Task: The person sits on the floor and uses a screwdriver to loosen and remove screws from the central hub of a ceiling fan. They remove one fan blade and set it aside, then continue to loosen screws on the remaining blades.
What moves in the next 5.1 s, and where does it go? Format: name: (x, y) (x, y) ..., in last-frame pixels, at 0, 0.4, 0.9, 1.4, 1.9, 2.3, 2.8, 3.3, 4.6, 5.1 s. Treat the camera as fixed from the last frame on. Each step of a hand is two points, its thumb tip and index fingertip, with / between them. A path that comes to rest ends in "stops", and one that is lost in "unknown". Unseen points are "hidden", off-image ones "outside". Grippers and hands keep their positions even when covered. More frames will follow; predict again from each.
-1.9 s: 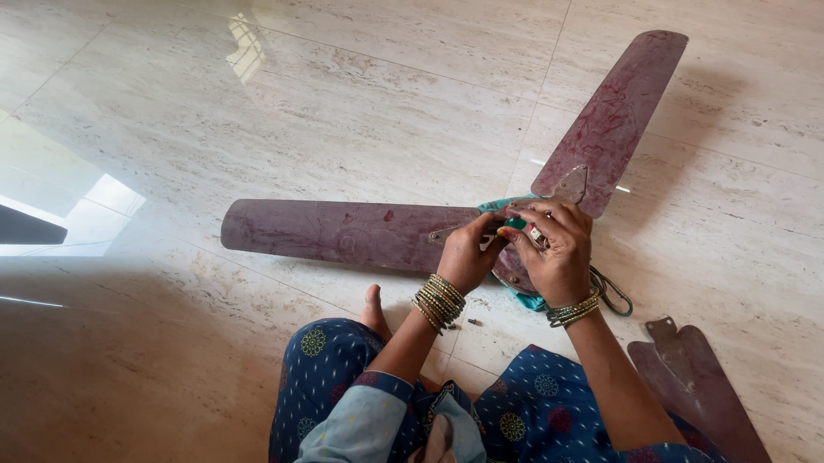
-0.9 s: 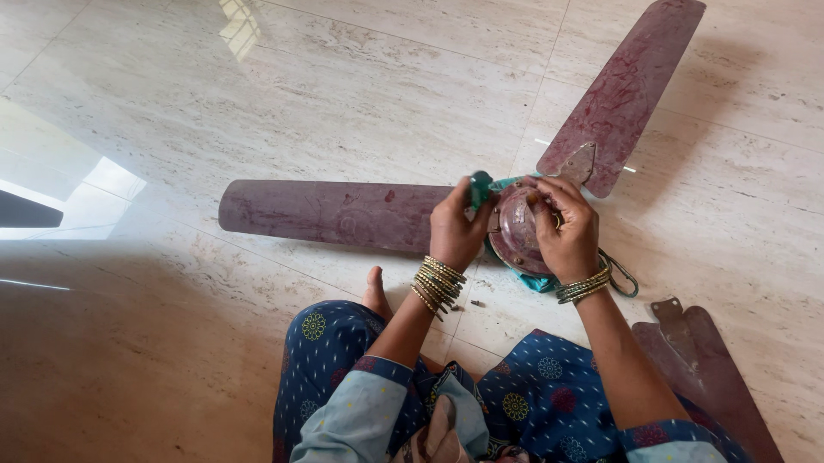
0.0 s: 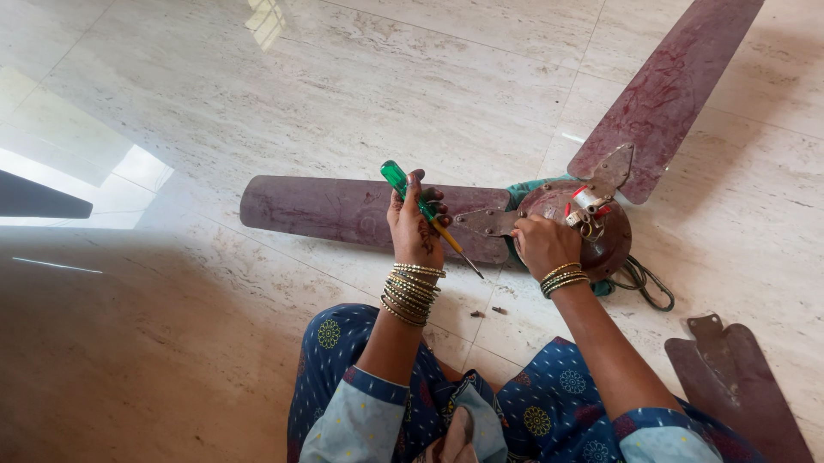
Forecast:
green-handled screwdriver: (426, 212) (432, 215) (435, 216) (434, 217) (438, 220) (438, 220) (511, 210) (584, 194) (574, 203) (571, 204)
left hand: (409, 176)/(422, 175) (415, 179)/(426, 178) (420, 181)/(430, 182) (419, 182)/(429, 182) (423, 185)/(433, 185) (425, 186)/(433, 186) (525, 212)/(522, 174) (489, 211)/(451, 202) (441, 211)/(430, 226) (440, 210)/(430, 226)
right hand: (520, 231)/(520, 232) (516, 234)/(520, 230) (513, 236)/(527, 234) (520, 232)/(523, 233) (521, 233)/(519, 229) (518, 236)/(513, 223) (529, 227)/(527, 186) (579, 198)/(620, 149) (558, 204)/(603, 178) (553, 205)/(597, 177)

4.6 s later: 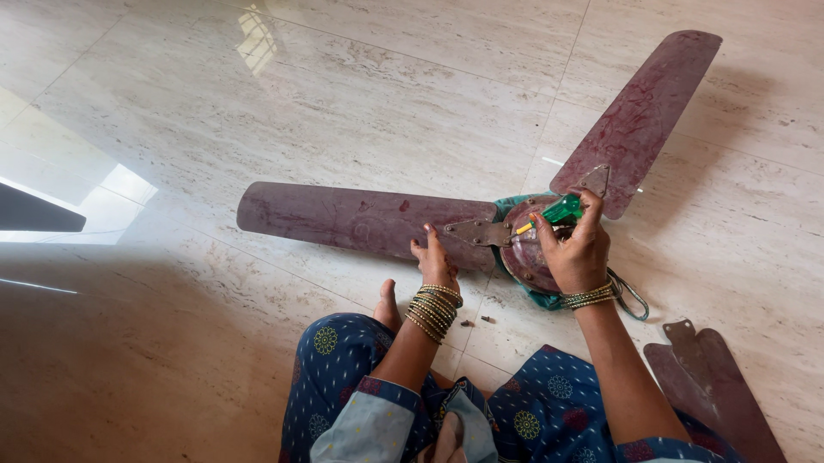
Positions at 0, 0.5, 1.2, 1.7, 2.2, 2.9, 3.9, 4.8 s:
green-handled screwdriver: (548, 216) (545, 217) (543, 219) (542, 219) (532, 220) (530, 221) (519, 223) (515, 227)
left hand: (427, 224)/(416, 239) (427, 223)/(416, 239) (427, 225)/(415, 238) (427, 224)/(413, 238) (428, 223)/(411, 237) (430, 223)/(415, 236) (518, 238)/(515, 208) (514, 241)/(515, 209)
right hand: (534, 216)/(573, 193) (530, 218)/(568, 192) (528, 219)/(567, 193) (526, 219)/(567, 193) (525, 215)/(540, 190) (528, 218)/(543, 198) (515, 228)/(522, 208) (509, 231)/(512, 208)

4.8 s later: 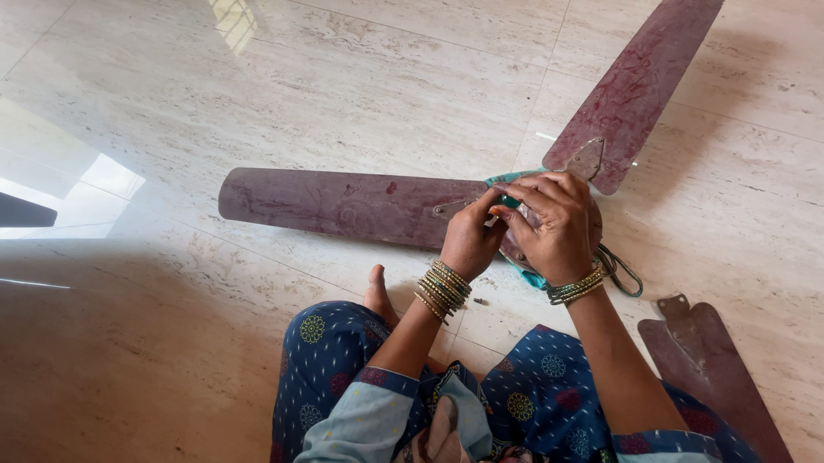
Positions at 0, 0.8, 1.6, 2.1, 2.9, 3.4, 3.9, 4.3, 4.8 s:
green-handled screwdriver: (506, 203) (421, 206) (425, 206) (425, 207) (424, 209) (424, 210) (421, 209) (412, 211) (579, 355)
small metal screw: hidden hidden hidden hidden hidden hidden hidden (471, 285) (502, 299)
left hand: (505, 219)/(505, 185) (426, 180)/(430, 184) (433, 182)/(437, 182) (432, 182)/(436, 185) (430, 182)/(435, 186) (428, 183)/(436, 189) (423, 179)/(431, 186) (421, 194)/(423, 198) (571, 369)/(569, 331)
right hand: (499, 208)/(502, 184) (490, 220)/(492, 224) (491, 221)/(484, 218) (497, 218)/(488, 219) (489, 226)/(492, 220) (494, 228)/(486, 221) (491, 219)/(483, 215) (465, 292)/(468, 285) (565, 352)/(569, 326)

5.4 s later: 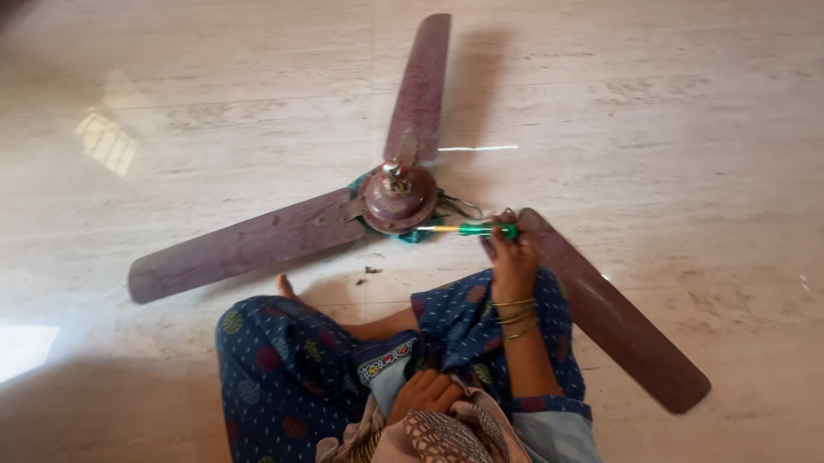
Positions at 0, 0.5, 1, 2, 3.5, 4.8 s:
green-handled screwdriver: (474, 230) (472, 268) (478, 292) (383, 197) (340, 193) (338, 188)
left hand: (462, 402)/(462, 385) (450, 423)/(444, 395) (410, 419)/(400, 403) (285, 247)/(250, 269) (266, 265)/(285, 275) (269, 265)/(288, 278)
right hand: (495, 228)/(497, 220) (497, 276)/(500, 261) (514, 295)/(516, 284) (388, 191)/(397, 181) (332, 187)/(337, 173) (339, 179)/(336, 164)

